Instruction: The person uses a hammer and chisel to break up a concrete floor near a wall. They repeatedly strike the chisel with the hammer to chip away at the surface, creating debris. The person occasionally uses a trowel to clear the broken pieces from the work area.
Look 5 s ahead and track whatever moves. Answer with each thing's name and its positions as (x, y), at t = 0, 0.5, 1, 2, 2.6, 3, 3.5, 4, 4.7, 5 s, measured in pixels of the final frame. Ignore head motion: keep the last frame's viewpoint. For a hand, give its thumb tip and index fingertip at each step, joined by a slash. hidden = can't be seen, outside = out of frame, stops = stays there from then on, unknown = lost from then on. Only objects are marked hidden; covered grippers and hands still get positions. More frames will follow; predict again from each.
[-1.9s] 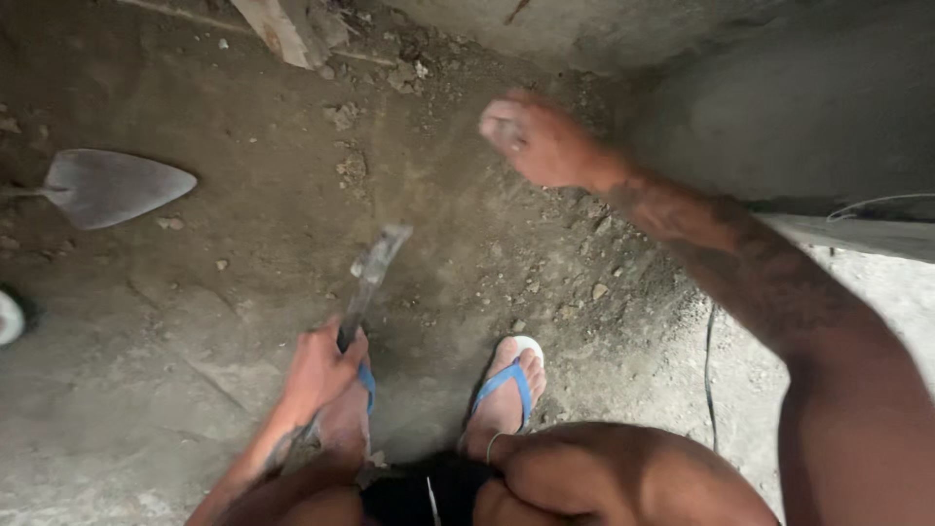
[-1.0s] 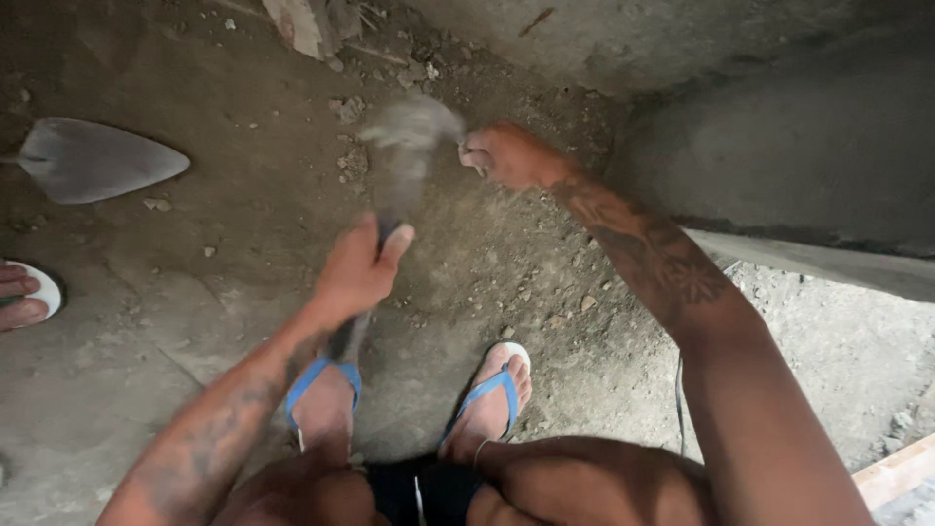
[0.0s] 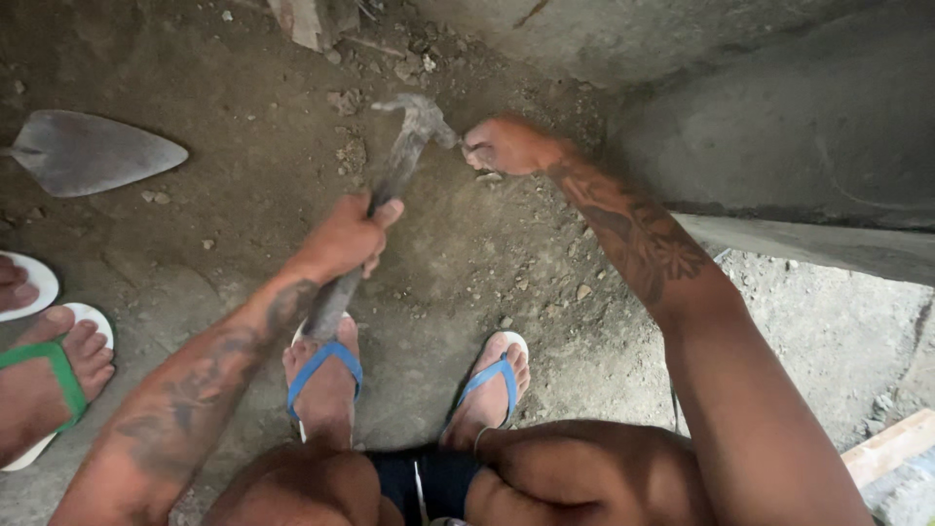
claw hammer: (386, 190) (379, 125) (395, 152) (396, 202) (373, 194) (387, 209) (372, 182) (394, 191) (391, 172) (433, 244)
small metal chisel: (472, 150) (476, 143) (475, 151) (477, 160) (474, 160) (478, 163) (490, 157) (496, 160) (507, 161) (522, 171)
left hand: (398, 210)/(394, 242) (385, 146)/(382, 185) (393, 173)/(377, 214) (400, 219)/(389, 258) (391, 227)/(385, 268) (400, 224)/(388, 268) (388, 211)/(381, 245) (409, 218)/(392, 252) (412, 200)/(408, 235) (434, 251)/(415, 277)
right hand: (467, 156)/(480, 160) (462, 143)/(475, 149) (467, 152)/(470, 158) (477, 166)/(475, 165) (472, 166)/(484, 173) (479, 168)/(486, 175) (480, 164)/(481, 162) (492, 168)/(498, 172) (497, 165)/(503, 169) (516, 169)/(516, 175)

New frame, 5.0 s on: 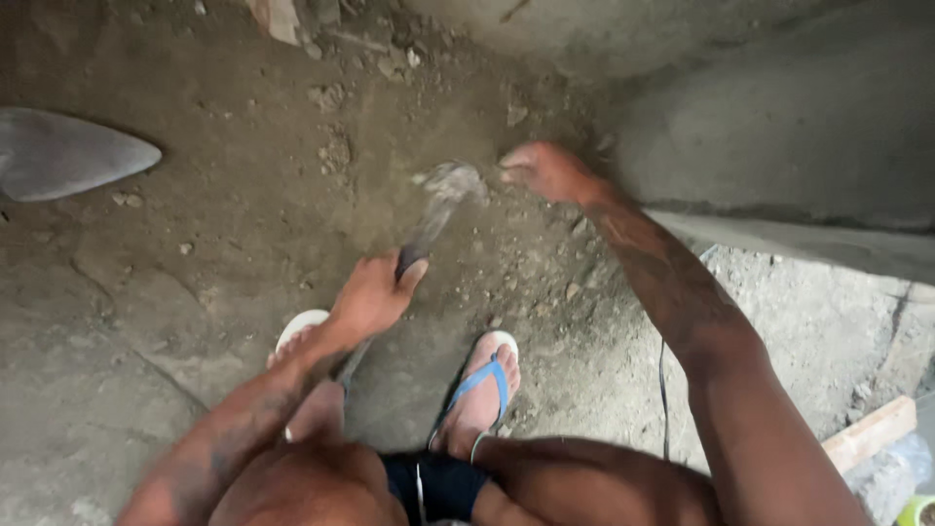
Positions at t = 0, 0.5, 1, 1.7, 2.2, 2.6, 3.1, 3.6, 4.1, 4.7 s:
claw hammer: (418, 245) (361, 189) (366, 194) (360, 195) (398, 225) (392, 223) (410, 248) (386, 187) (378, 172) (383, 204)
small metal chisel: (508, 169) (480, 141) (465, 156) (469, 156) (469, 161) (469, 168) (497, 138) (466, 127) (464, 141) hidden
left hand: (419, 253)/(400, 280) (368, 221)/(361, 258) (378, 216)/(362, 253) (378, 223)/(380, 259) (397, 238)/(391, 260) (394, 240)/(388, 255) (410, 269)/(395, 270) (400, 212)/(382, 241) (381, 194)/(372, 219) (384, 222)/(375, 241)
right hand: (502, 168)/(502, 174) (471, 142)/(478, 156) (460, 157)/(472, 168) (458, 155)/(468, 162) (465, 165)/(464, 164) (465, 171)/(461, 168) (489, 142)/(484, 132) (450, 124)/(459, 143) (460, 143)/(453, 138) (485, 168)/(498, 132)

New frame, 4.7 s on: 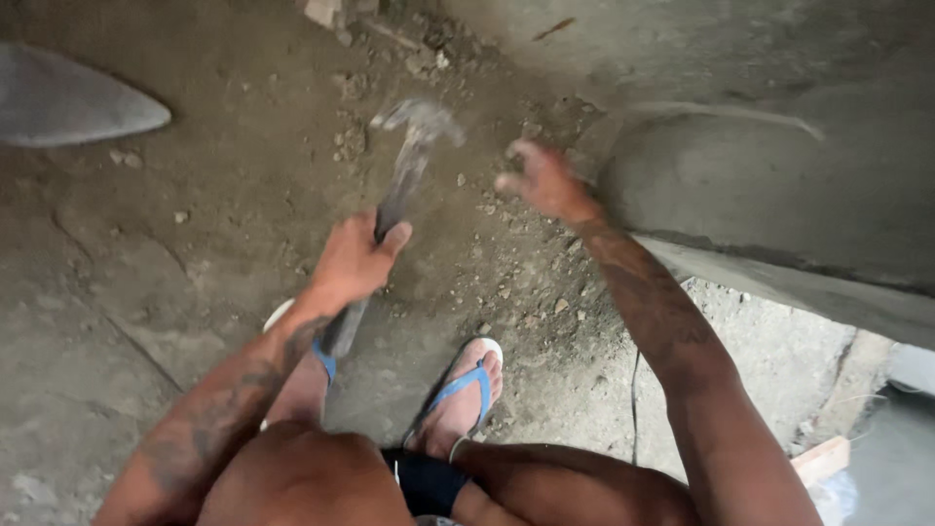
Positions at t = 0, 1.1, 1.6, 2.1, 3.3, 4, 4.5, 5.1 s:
claw hammer: (394, 202) (435, 278) (441, 289) (436, 290) (432, 301) (440, 274) (430, 230) (370, 288)
small metal chisel: hidden (520, 227) (522, 209) (522, 210) (521, 211) (526, 210) (581, 139) (576, 176)
left hand: (394, 220)/(380, 237) (405, 278)/(424, 252) (408, 289)/(429, 262) (415, 288)/(417, 267) (409, 295)/(416, 275) (418, 277)/(421, 259) (409, 248)/(405, 228) (353, 312)/(351, 283)
right hand: (493, 179)/(509, 146) (506, 222)/(518, 206) (513, 216)/(516, 206) (512, 216)/(515, 207) (513, 216)/(515, 204) (520, 214)/(523, 201) (523, 213)/(518, 199) (548, 155)/(551, 153)

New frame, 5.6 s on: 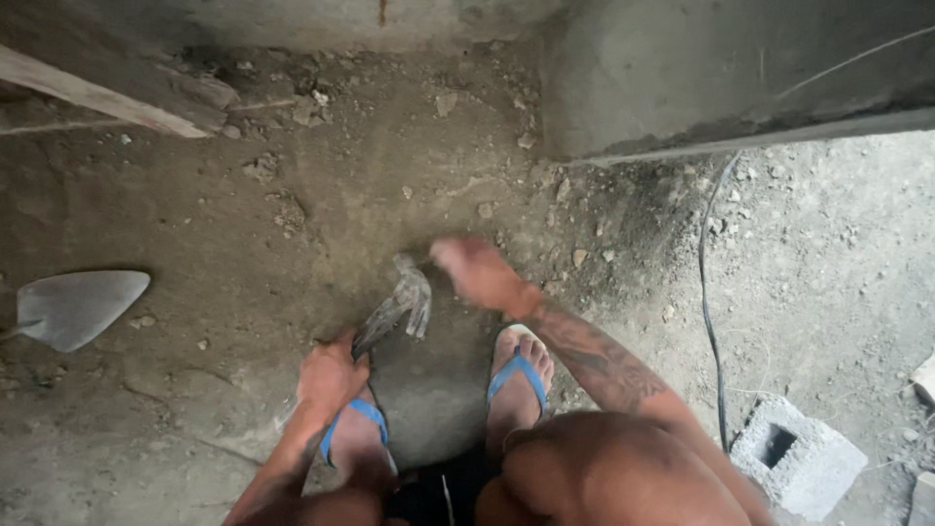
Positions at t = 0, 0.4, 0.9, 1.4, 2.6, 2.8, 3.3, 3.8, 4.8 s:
claw hammer: (374, 327) (379, 317) (452, 327) (481, 357) (433, 284) (442, 335) (416, 310) (450, 353) (464, 343)
small metal chisel: (506, 170) (513, 199) (505, 218) (502, 217) (485, 206) (488, 219) (526, 219) (509, 255) (510, 242)
left hand: (366, 357)/(355, 336) (366, 353)/(361, 342) (445, 352)/(419, 320) (475, 379)/(438, 341) (426, 305)/(390, 314) (428, 346)/(406, 305) (411, 332)/(385, 319) (435, 371)/(413, 348) (453, 359)/(427, 330)
right hand: (434, 253)/(437, 253) (508, 197)/(507, 192) (487, 207)/(493, 191) (488, 206)/(489, 196) (485, 209)/(477, 196) (481, 213)/(476, 194) (508, 203)/(508, 198) (501, 252)/(497, 236) (508, 238)/(498, 223)

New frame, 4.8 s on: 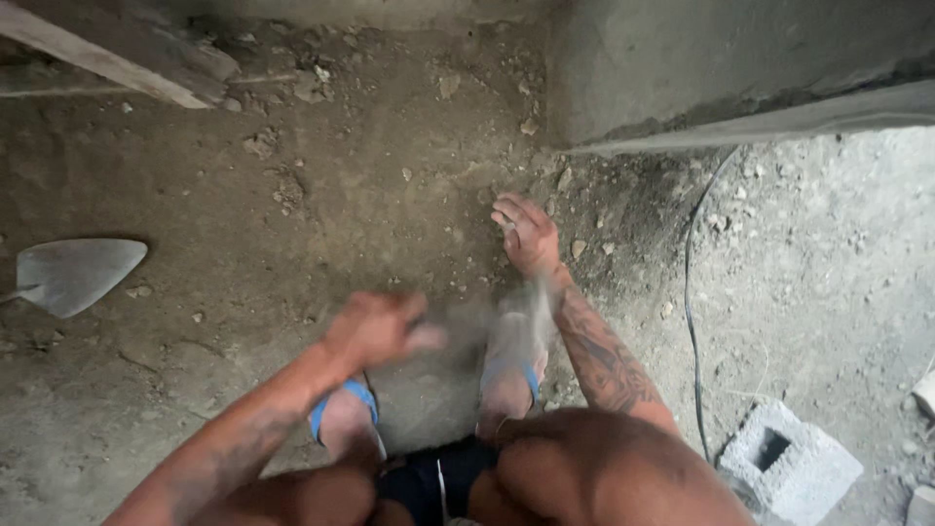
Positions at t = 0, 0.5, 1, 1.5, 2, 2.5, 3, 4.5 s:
claw hammer: (456, 324) (451, 293) (455, 307) (459, 317) (450, 301) (417, 302) (450, 360) (451, 296)
small metal chisel: (507, 225) (509, 219) (511, 219) (506, 217) (499, 203) (539, 241) (516, 250) (518, 214)
left hand: (443, 339)/(419, 310) (446, 313)/(414, 299) (447, 332)/(424, 308) (448, 333)/(422, 308) (442, 314)/(413, 289) (418, 319)/(393, 306) (441, 378)/(422, 346) (441, 322)/(417, 304)
right hand: (504, 221)/(496, 206) (502, 212)/(499, 198) (496, 212)/(492, 199) (495, 207)/(493, 190) (487, 193)/(487, 177) (527, 228)/(523, 230) (505, 247)/(505, 233) (509, 226)/(510, 213)

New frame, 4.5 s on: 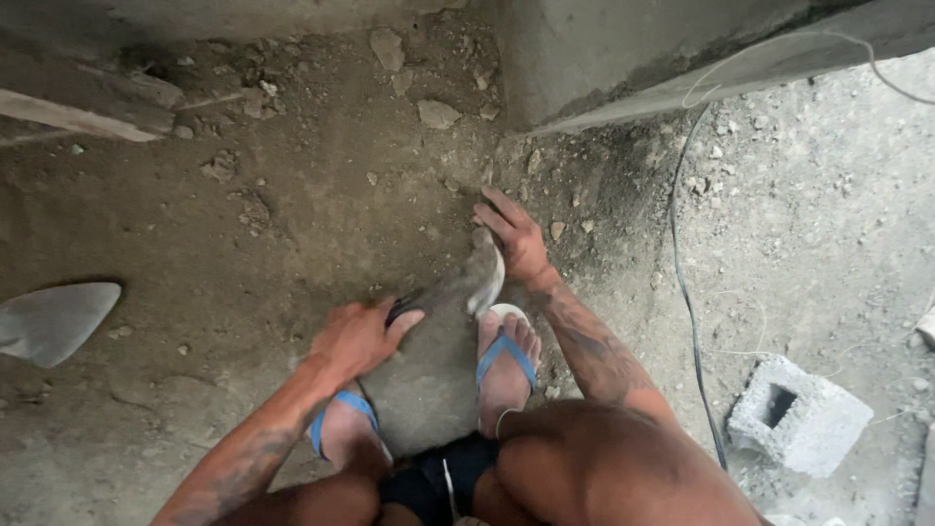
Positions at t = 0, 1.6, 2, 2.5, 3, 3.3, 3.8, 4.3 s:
claw hammer: (428, 297) (356, 327) (355, 311) (466, 312) (474, 284) (472, 304) (474, 304) (433, 281)
small metal chisel: (485, 205) (471, 92) (486, 195) (515, 188) (515, 190) (512, 196) (493, 195) (491, 199)
left hand: (419, 324)/(396, 308) (351, 351)/(335, 366) (352, 343)/(342, 342) (439, 338)/(418, 310) (462, 318)/(436, 290) (466, 330)/(437, 305) (459, 323)/(429, 300) (429, 313)/(402, 303)
right hand: (478, 218)/(477, 204) (426, 133)/(436, 123) (473, 182)/(454, 185) (499, 178)/(496, 179) (500, 185)/(498, 177) (497, 187)/(497, 185) (480, 193)/(485, 175) (478, 196)/(475, 182)

